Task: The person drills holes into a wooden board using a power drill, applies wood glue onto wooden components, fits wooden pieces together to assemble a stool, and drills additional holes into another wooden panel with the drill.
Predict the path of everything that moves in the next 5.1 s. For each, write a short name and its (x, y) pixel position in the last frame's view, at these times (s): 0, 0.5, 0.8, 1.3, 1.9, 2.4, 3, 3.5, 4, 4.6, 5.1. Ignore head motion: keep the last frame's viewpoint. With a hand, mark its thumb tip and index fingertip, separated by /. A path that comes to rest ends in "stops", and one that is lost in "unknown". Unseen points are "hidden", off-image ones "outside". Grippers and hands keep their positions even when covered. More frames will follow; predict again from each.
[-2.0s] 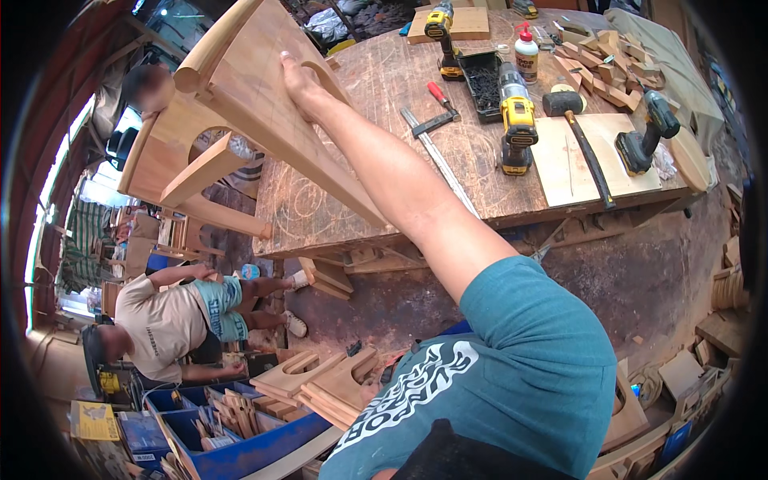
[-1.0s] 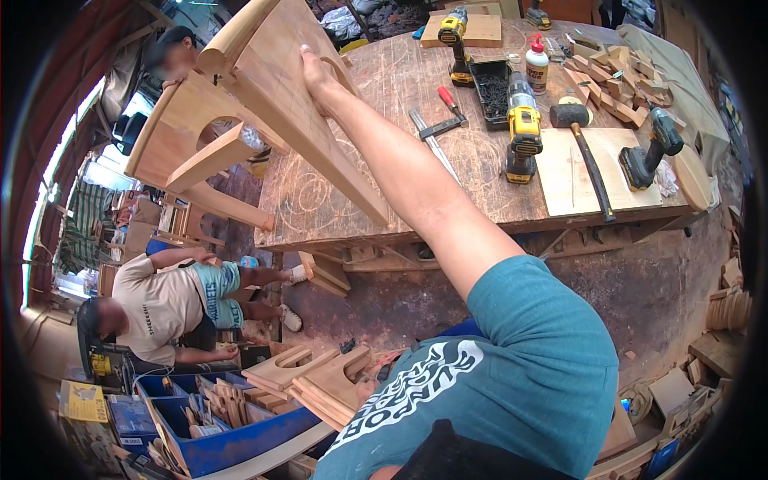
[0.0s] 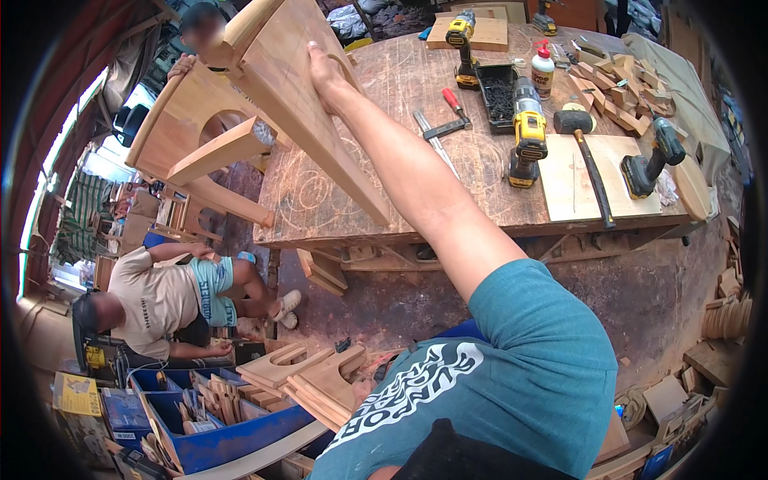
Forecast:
arched wooden stool panel with filler patch: (292, 78) (291, 74) (288, 77) (286, 81) (290, 80) (329, 118) (502, 129) (523, 307) (456, 364) (408, 386) (416, 417)
left hand: (371, 371)/(371, 373) (369, 369)/(370, 375) (368, 370)/(369, 375) (370, 371)/(369, 372) (368, 369)/(370, 379) (378, 364)/(377, 364) (447, 389)/(442, 390) (442, 419)/(433, 418) outside/(408, 479) (415, 405)/(400, 413) (439, 425)/(429, 431)
right hand: (313, 42)/(314, 63) (311, 42)/(312, 62) (308, 44)/(311, 63) (303, 46)/(307, 63) (293, 55)/(295, 62) (311, 73)/(305, 66) (449, 105)/(426, 123) (434, 284)/(469, 344) (453, 369)/(441, 377) (431, 389)/(427, 381) (445, 333)/(445, 324)

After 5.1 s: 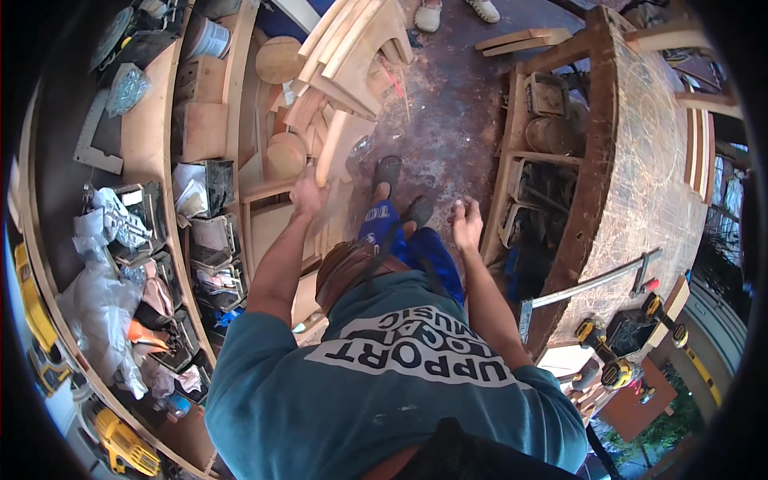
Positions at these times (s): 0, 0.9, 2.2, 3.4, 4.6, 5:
arched wooden stool panel with filler patch: (338, 150) (319, 165) (395, 67) (428, 74) (377, 48) (373, 43)
arched wooden stool panel with rounded rail: (360, 54) (375, 33) (482, 146) (481, 144) (475, 146) (472, 141)
left hand: (329, 182)/(318, 168) (313, 215)/(303, 212) (403, 62)/(394, 53) (405, 66)/(413, 55) (358, 41)/(362, 42) (352, 34)/(361, 32)
right hand: (459, 198)/(464, 195) (337, 67)/(372, 58) (463, 181)/(471, 185) (456, 180)/(466, 183) (449, 184)/(461, 186) (445, 179)/(457, 180)

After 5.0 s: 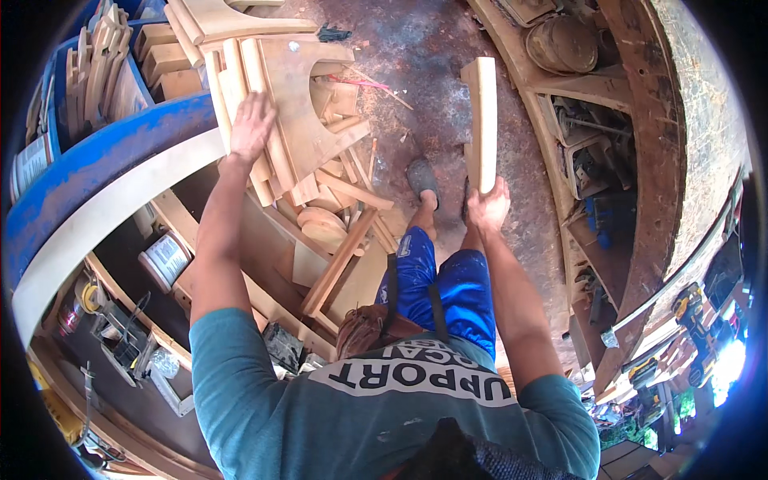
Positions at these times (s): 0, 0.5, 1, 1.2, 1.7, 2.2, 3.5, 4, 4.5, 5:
arched wooden stool panel with rounded rail: (480, 122) (495, 120) (489, 188) (518, 187) (619, 259) (661, 328) (579, 255) (630, 136) (642, 59) (636, 62)
left hand: (265, 117)/(270, 105) (371, 258)/(364, 238) (367, 230)/(374, 227) (358, 255)/(372, 230) (516, 266)/(530, 227) (689, 196)/(678, 191) (380, 311)/(526, 277) (538, 72)/(545, 48) (592, 20)/(583, 17) (651, 109)/(633, 77)
right hand: (477, 188)/(491, 178) (497, 180)/(506, 170) (519, 280)/(520, 255) (546, 352)/(552, 327) (591, 385)/(605, 356) (588, 436)/(613, 409) (541, 386)/(555, 374) (603, 290)/(625, 261) (642, 212)/(681, 194) (690, 312)/(693, 319)

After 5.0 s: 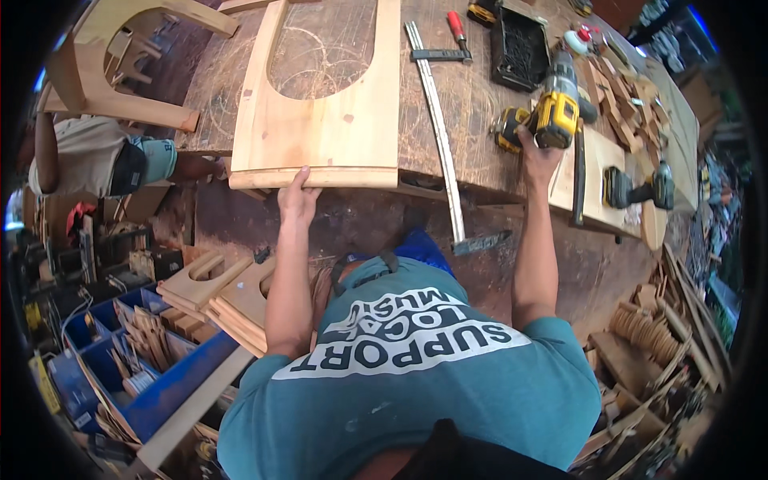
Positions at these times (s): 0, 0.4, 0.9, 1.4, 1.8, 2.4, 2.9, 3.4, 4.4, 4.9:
arched wooden stool panel with rounded rail: (318, 126) (317, 131) (312, 123) (308, 126) (308, 126) (308, 126) (308, 126) (316, 123) (330, 147) (318, 120)
yellow cordless drill with silver collar: (550, 118) (562, 117) (436, 94) (471, 80) (602, 169) (594, 116) (605, 108) stops
yellow DeWalt drill with drill bit: (482, 11) (482, 11) (482, 11) (482, 11) (482, 11) (482, 11) (482, 11) (482, 11) outside outside
left hand: (306, 165)/(301, 157) (302, 174)/(297, 175) (351, 131)/(351, 99) (362, 121)/(359, 91) (381, 133)/(392, 118) (645, 301)/(619, 317) (390, 189)/(385, 182) (334, 204)/(317, 175) (314, 200)/(300, 172) (309, 135)/(301, 110)
right hand: (523, 124)/(546, 113) (533, 114)/(536, 114) (460, 140)/(462, 115) (468, 125)/(480, 107) (580, 150)/(581, 152) (565, 112)/(586, 115) (635, 182)/(639, 180) (577, 157)/(596, 149) outside (476, 16)/(475, 21)

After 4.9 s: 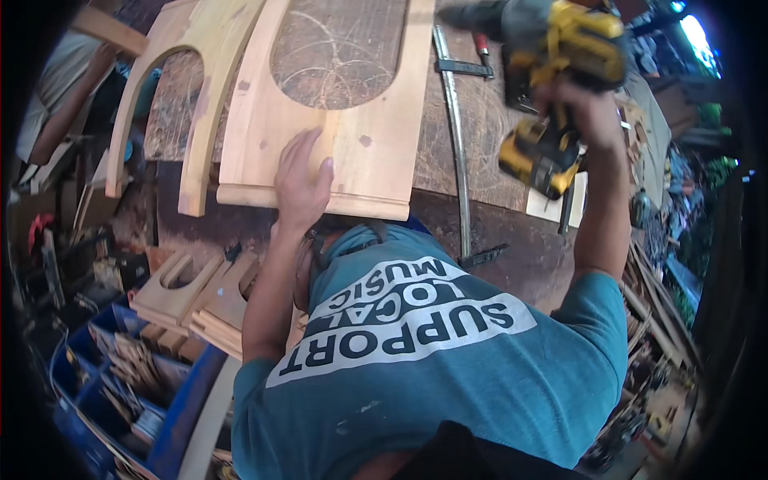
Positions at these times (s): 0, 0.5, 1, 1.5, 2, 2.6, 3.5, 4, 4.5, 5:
yellow DeWalt drill with drill bit: (566, 60) (516, 134) (505, 119) (491, 108) (491, 105) (508, 100) (488, 128) (486, 126) (493, 135) (553, 105)
left hand: (324, 163)/(315, 133) (393, 152)/(406, 131) (395, 149)/(405, 133) (396, 147)/(407, 133) (395, 149)/(407, 134) (539, 112)/(510, 53) (537, 139)/(505, 79) (530, 135)/(499, 78) (531, 140)/(499, 83) (444, 218)/(439, 173)
right hand: (545, 77)/(539, 77) (509, 178)/(502, 155) (499, 168)/(491, 148) (493, 158)/(488, 142) (493, 156)/(486, 136) (499, 152)/(499, 144) (509, 159)/(502, 139) (500, 166)/(493, 141) (498, 174)/(490, 136) (540, 158)/(534, 138)

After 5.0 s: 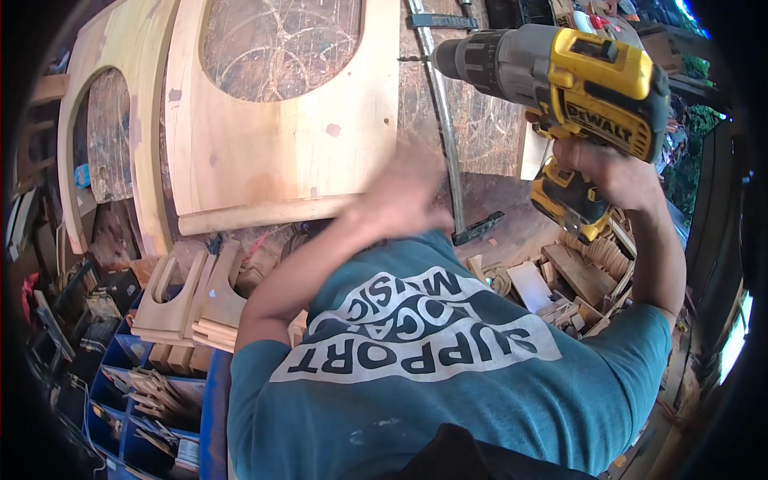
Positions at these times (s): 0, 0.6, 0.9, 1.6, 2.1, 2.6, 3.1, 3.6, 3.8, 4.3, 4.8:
arched wooden stool panel with rounded rail: (282, 142) (284, 138) (282, 139) (269, 138) (269, 138) (269, 138) (286, 136) (279, 141) (263, 143) (224, 156) (256, 146)
yellow DeWalt drill with drill bit: (582, 94) (535, 116) (532, 110) (524, 91) (527, 99) (517, 98) (578, 74) (564, 100) (504, 74) (270, 155) (389, 191)
left hand: (438, 205)/(429, 153) (380, 131)/(380, 98) (380, 130)/(385, 101) (498, 134)/outside (591, 145)/(539, 43) (582, 149)/(527, 44) (385, 126)/(335, 79) (367, 145)/(348, 105) (259, 157)/(225, 133) (230, 201)/(203, 177) (231, 186)/(207, 168)
right hand: (562, 158)/(553, 128) (528, 165)/(511, 126) (526, 163)/(508, 123) (520, 145)/(495, 109) (527, 161)/(505, 102) (513, 153)/(492, 99) (570, 130)/(548, 100) (557, 150)/(551, 130) (488, 137)/(475, 105) (292, 209)/(287, 173) (373, 236)/(374, 182)

